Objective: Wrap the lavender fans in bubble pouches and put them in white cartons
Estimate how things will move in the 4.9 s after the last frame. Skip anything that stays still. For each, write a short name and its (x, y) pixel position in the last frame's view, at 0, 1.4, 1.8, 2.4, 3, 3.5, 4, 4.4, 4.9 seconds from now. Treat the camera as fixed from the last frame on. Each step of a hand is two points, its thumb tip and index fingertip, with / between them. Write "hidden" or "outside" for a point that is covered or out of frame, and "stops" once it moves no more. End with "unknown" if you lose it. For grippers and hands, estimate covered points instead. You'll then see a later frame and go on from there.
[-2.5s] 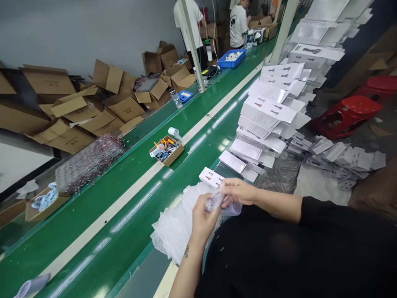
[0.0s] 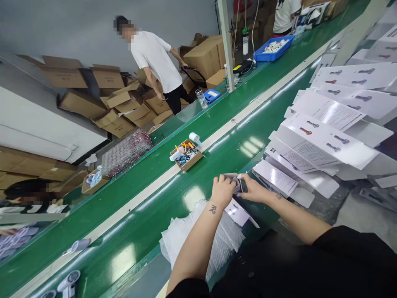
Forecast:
white printed carton: (236, 185) (218, 155) stops
lavender handheld fan: hidden outside (132, 288) (258, 219) (250, 271) (245, 258) (248, 280) (233, 266) (235, 254)
clear bubble pouch: hidden hidden hidden (233, 239) (224, 268) (229, 261) (241, 280) (233, 264) (229, 250)
white printed carton: hidden hidden hidden hidden hidden hidden hidden (333, 188) (312, 163)
left hand: (232, 186)/(235, 187) outside outside (233, 240)/(235, 239) (214, 252)/(217, 251) (233, 265)/(235, 259) (227, 270)/(226, 262) (237, 262)/(226, 235) (217, 241)/(211, 228)
right hand: (241, 194)/(238, 179) (214, 214)/(218, 210) (217, 240)/(223, 233) (257, 211)/(257, 212) (235, 267)/(230, 253) (232, 247)/(236, 252) (250, 274)/(249, 259) (249, 243)/(254, 242) (328, 161)/(326, 159)

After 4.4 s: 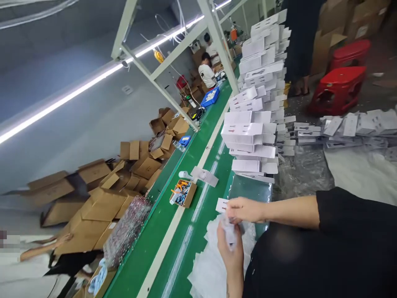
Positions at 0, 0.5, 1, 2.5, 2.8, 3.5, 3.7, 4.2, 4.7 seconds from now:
lavender handheld fan: (230, 231) (236, 230) (212, 216) (227, 190) (204, 185) hidden hidden hidden hidden
clear bubble pouch: (230, 229) (231, 230) (208, 218) (227, 191) (204, 185) hidden hidden hidden hidden
white printed carton: (243, 150) (244, 145) (225, 180) (226, 191) (205, 187) (201, 191) stops
white carton with fan pictures: (224, 206) (224, 206) (224, 206) (224, 206) (224, 206) (224, 206) (224, 206) (232, 216) (231, 214)
left hand: (234, 229)/(223, 220) (217, 226)/(213, 223) (194, 221)/(195, 219) (232, 192)/(226, 189) (220, 215)/(219, 211) outside outside (251, 254)/(251, 252) (252, 240)/(248, 237)
right hand: (226, 204)/(232, 205) (249, 140)/(251, 139) (227, 185)/(227, 185) (233, 195)/(226, 186) (208, 190)/(202, 180) (202, 196)/(199, 192) (218, 219)/(221, 217) (240, 224)/(231, 210) (243, 219)/(235, 213)

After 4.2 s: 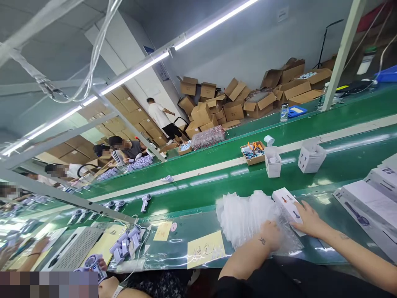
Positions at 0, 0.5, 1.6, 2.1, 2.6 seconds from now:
clear bubble pouch: (285, 238) (286, 235) (262, 220) (252, 225) (252, 227)
left hand: (280, 241)/(281, 240) (293, 239)/(290, 233) (259, 234)/(262, 228) (245, 236)/(247, 229) (251, 240)/(252, 233)
right hand: (293, 220)/(294, 204) (299, 221)/(293, 209) (271, 211)/(261, 203) (261, 224)/(256, 205) unknown

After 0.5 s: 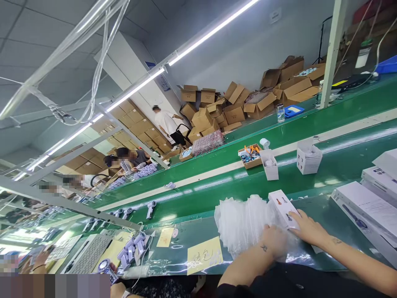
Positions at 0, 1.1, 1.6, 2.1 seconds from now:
clear bubble pouch: (280, 241) (249, 226) (240, 232) (238, 234)
white carton with fan pictures: (285, 210) (275, 217) stops
left hand: (286, 245)/(284, 239) (246, 240)/(249, 235) (232, 243)/(234, 235) (236, 247)/(238, 239)
right hand: (293, 226)/(288, 213) (255, 217)/(250, 209) (247, 230)/(246, 211) unknown

